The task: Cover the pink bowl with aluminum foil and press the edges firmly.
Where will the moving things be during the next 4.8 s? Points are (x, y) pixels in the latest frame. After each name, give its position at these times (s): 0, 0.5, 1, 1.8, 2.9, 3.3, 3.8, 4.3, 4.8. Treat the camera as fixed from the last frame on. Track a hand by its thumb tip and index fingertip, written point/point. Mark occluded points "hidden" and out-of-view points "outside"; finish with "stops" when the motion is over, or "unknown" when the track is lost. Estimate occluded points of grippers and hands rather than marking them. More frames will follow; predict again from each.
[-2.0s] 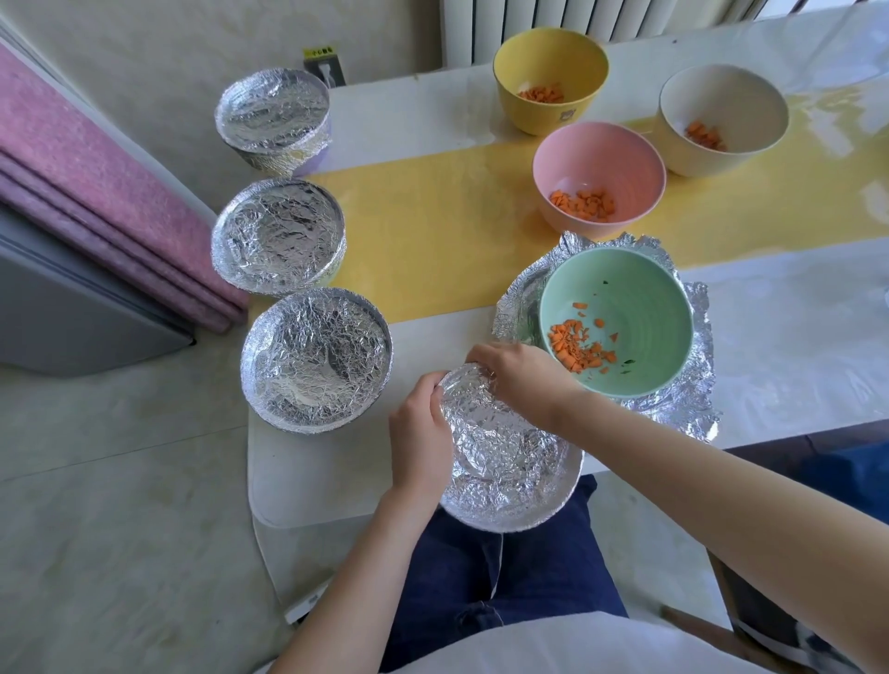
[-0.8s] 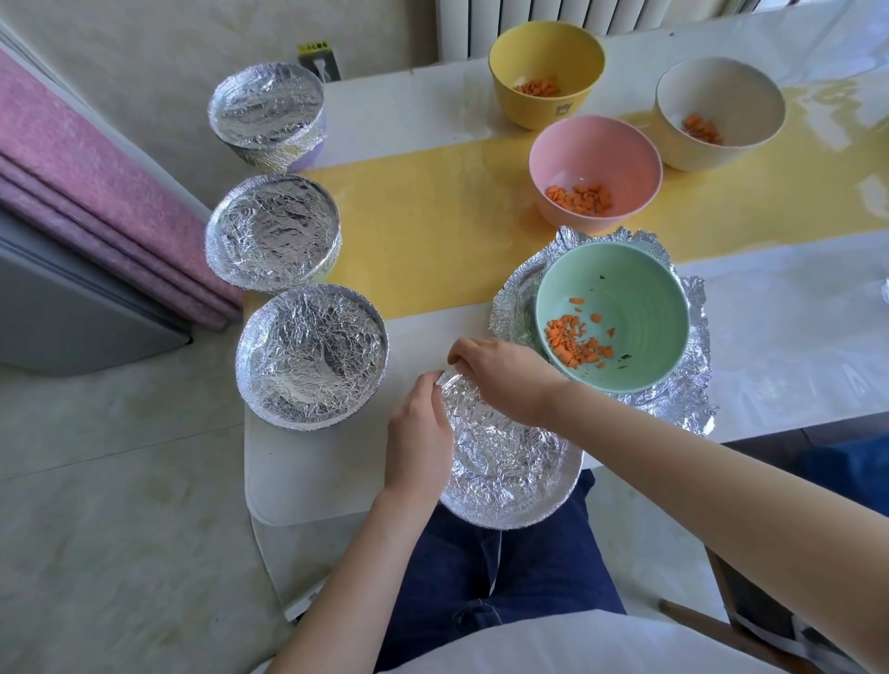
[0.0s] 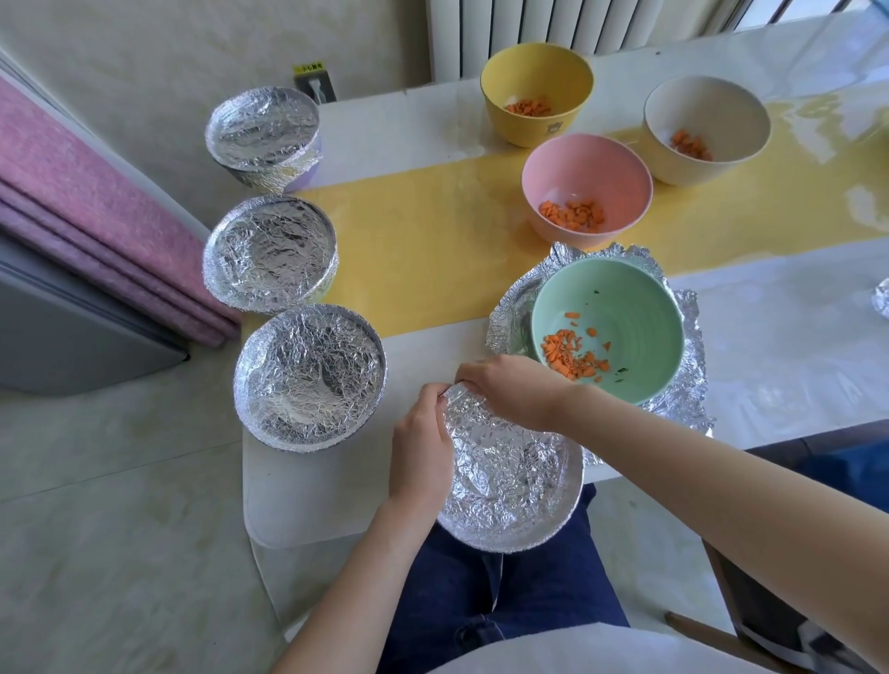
foil-covered purple bowl: (504, 470) (462, 423) (464, 425) (467, 420) (468, 441) (485, 455) (480, 456) (471, 448) (473, 445)
left hand: (436, 399)/(446, 388) (427, 378)/(437, 353) (439, 377)/(449, 358) (441, 373)/(452, 356) (408, 383)/(412, 372) (408, 403)/(418, 389) (405, 402)/(411, 388) (393, 405)/(409, 398) (392, 406)/(406, 389)
right hand: (490, 381)/(463, 383) (456, 352)/(454, 338) (460, 367)/(445, 346) (506, 365)/(440, 337) (473, 365)/(429, 357) (492, 371)/(441, 359) (472, 367)/(447, 365) (461, 358)/(447, 354) (467, 355)/(454, 353)

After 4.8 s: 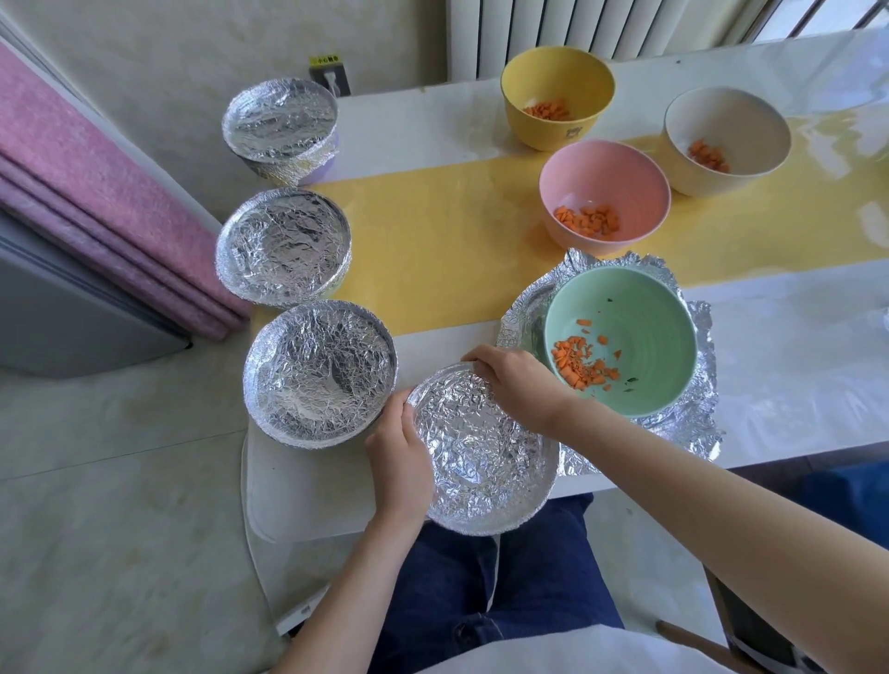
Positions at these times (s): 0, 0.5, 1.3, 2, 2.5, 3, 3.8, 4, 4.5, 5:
foil-covered purple bowl: (481, 449) (486, 462) (486, 459) (488, 460) (488, 463) (487, 455) (487, 450) (487, 424) (441, 309) (403, 197)
left hand: (402, 406)/(416, 390) (409, 404)/(427, 399) (407, 406)/(419, 393) (419, 401)/(434, 391) (418, 407)/(436, 394) (409, 413)/(425, 399) (404, 410)/(417, 385) (400, 390)/(412, 355) (342, 313)/(352, 291) (316, 207)/(315, 188)
right hand: (478, 358)/(464, 355) (470, 369)/(448, 367) (483, 372)/(450, 370) (488, 371)/(466, 366) (499, 374)/(491, 363) (534, 384)/(516, 375) (560, 396)/(534, 390) (564, 373)/(533, 358) (540, 289)/(516, 264) (481, 217)/(470, 228)

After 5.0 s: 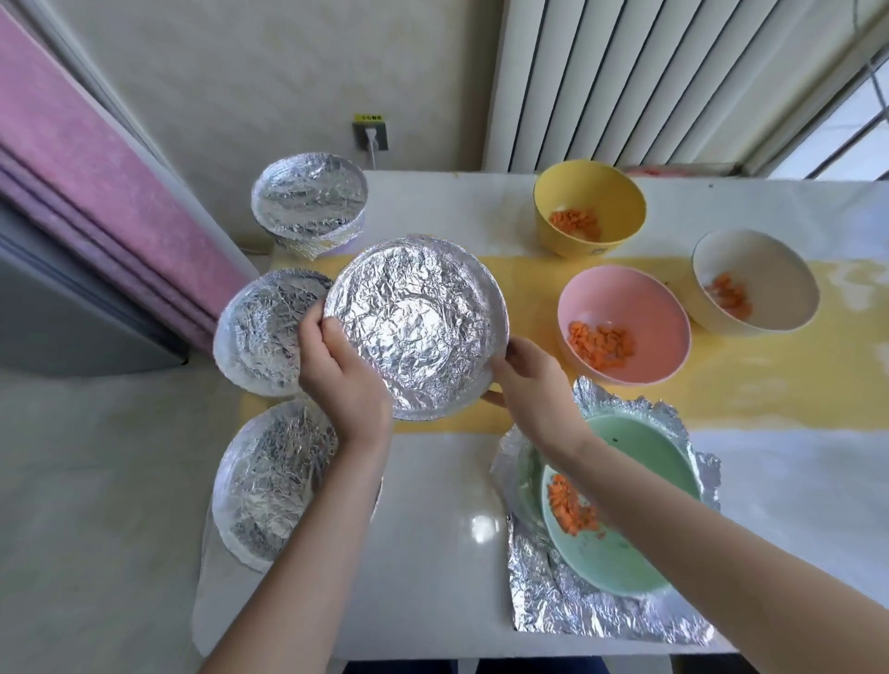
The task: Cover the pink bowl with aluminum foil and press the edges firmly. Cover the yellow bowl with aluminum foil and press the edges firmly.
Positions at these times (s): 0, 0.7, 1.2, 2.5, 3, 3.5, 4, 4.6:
foil-covered purple bowl: (415, 327) (458, 202) (445, 204) stops
green bowl with diced carrots: (621, 503) (621, 503) (621, 503) (613, 503) (642, 507) (661, 496) (635, 512) (640, 515)
aluminum foil sheet: (525, 470) (525, 470) (525, 470) (647, 447) (690, 490) (725, 551) (574, 450) (449, 412)
left hand: (324, 325)/(328, 302) (422, 320)/(412, 298) (414, 355)/(406, 314) (535, 428)/(531, 427) (561, 439)/(553, 437) (503, 399)/(497, 423) (420, 345)/(423, 359) (328, 354)/(339, 368)
right hand: (494, 350)/(481, 356) (512, 231)/(498, 234) (497, 227)/(489, 230) (651, 426)/(645, 428) (690, 443)/(679, 435) (701, 431)/(691, 425) (666, 431)/(656, 426) (605, 362)/(576, 349)

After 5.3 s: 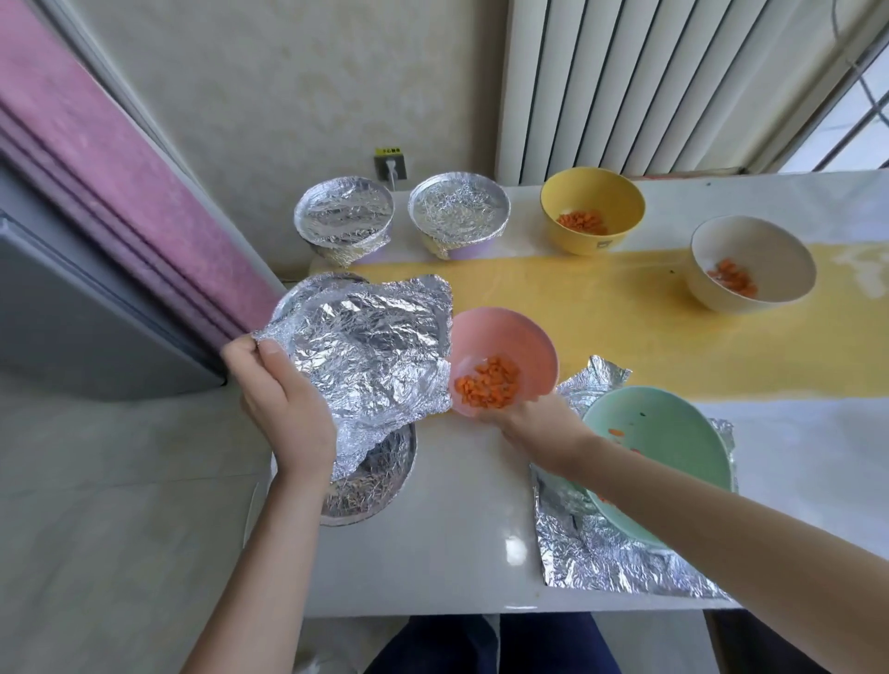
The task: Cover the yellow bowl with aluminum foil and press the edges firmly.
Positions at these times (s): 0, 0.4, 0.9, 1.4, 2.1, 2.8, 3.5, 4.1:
pink bowl with diced carrots: (499, 361) (505, 385) stops
aluminum foil sheet: (364, 361) (363, 366) (443, 402) (485, 369) (492, 370) stops
left hand: (266, 348)/(280, 349) (255, 353)/(268, 355) (365, 372)/(358, 408) (422, 371)/(414, 402) (431, 364)/(429, 375) (434, 356)/(416, 348) (452, 352)/(450, 332) (484, 371)/(477, 326)
right hand: (507, 415)/(462, 411) (484, 391)/(506, 352) (501, 346)/(513, 378) (545, 325)/(553, 358) (551, 329)/(559, 353) (549, 333)/(562, 350) (537, 336)/(555, 349) (501, 347)/(488, 314)

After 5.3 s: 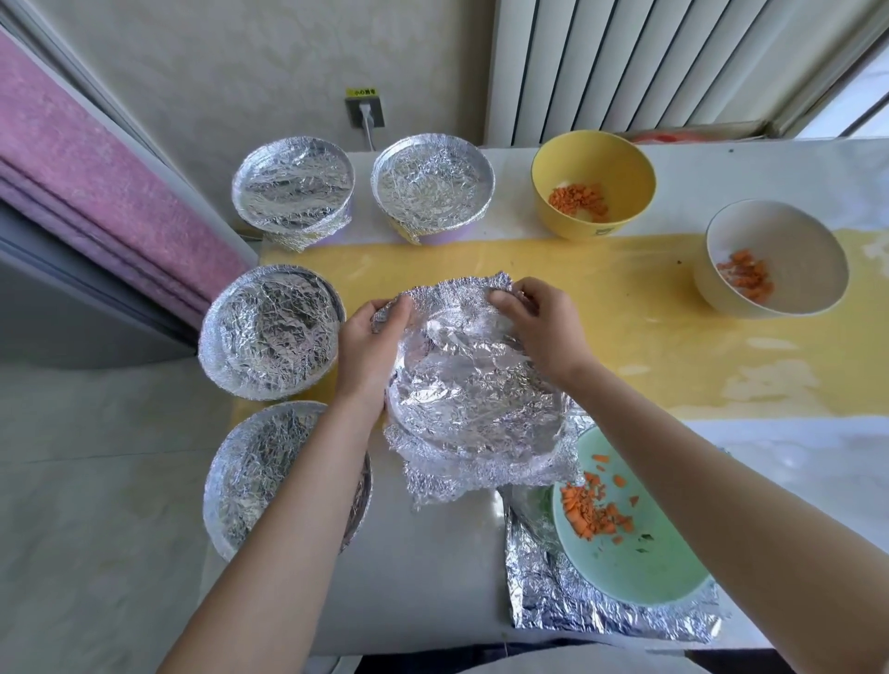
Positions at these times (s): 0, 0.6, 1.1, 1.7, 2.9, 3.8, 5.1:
pink bowl with diced carrots: hidden hidden (488, 471) (488, 471) hidden hidden (475, 310)
aluminum foil sheet: (476, 386) (474, 382) (476, 317) (465, 381) (464, 333) (466, 337) (469, 343)
left hand: (407, 292)/(407, 302) (403, 305)/(418, 339) (427, 342)/(415, 349) (390, 364)/(386, 406) (375, 312)/(384, 330) (373, 319)/(384, 336) (405, 313)/(406, 297)
right hand: (488, 292)/(504, 314) (504, 287)/(521, 317) (577, 284)/(567, 314) (531, 320)/(549, 355) (542, 282)/(545, 302) (545, 291)/(541, 321) (525, 296)/(509, 281)

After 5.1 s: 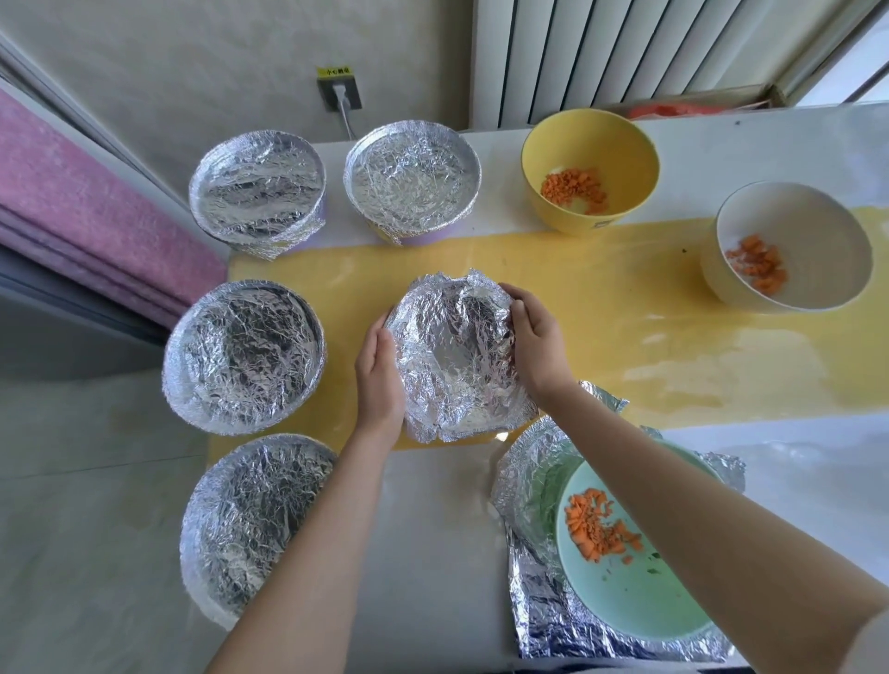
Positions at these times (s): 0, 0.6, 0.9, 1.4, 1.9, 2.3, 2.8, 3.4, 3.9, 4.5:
pink bowl with diced carrots: (460, 359) (460, 354) (464, 352) (467, 344) (474, 365) (463, 376) (472, 371) (470, 370) (462, 368) (440, 374)
aluminum foil sheet: (460, 356) (461, 355) (464, 356) (464, 358) (476, 365) (460, 363) (469, 361) (471, 364) (472, 365) (445, 359)
left hand: (388, 328)/(389, 309) (402, 314)/(395, 280) (433, 291)/(446, 262) (425, 282)/(442, 269) (400, 330)/(386, 288) (390, 378)/(370, 342) (393, 325)/(396, 308) (389, 329)/(392, 312) (389, 332)/(391, 314) (377, 398)/(384, 397)
right hand: (519, 301)/(501, 284) (509, 290)/(500, 271) (470, 281)/(461, 267) (471, 280)/(461, 283) (508, 284)/(500, 257) (499, 311)/(497, 282) (501, 293)/(491, 288) (487, 293)/(484, 268) (468, 285)/(469, 295) (495, 302)/(499, 271)

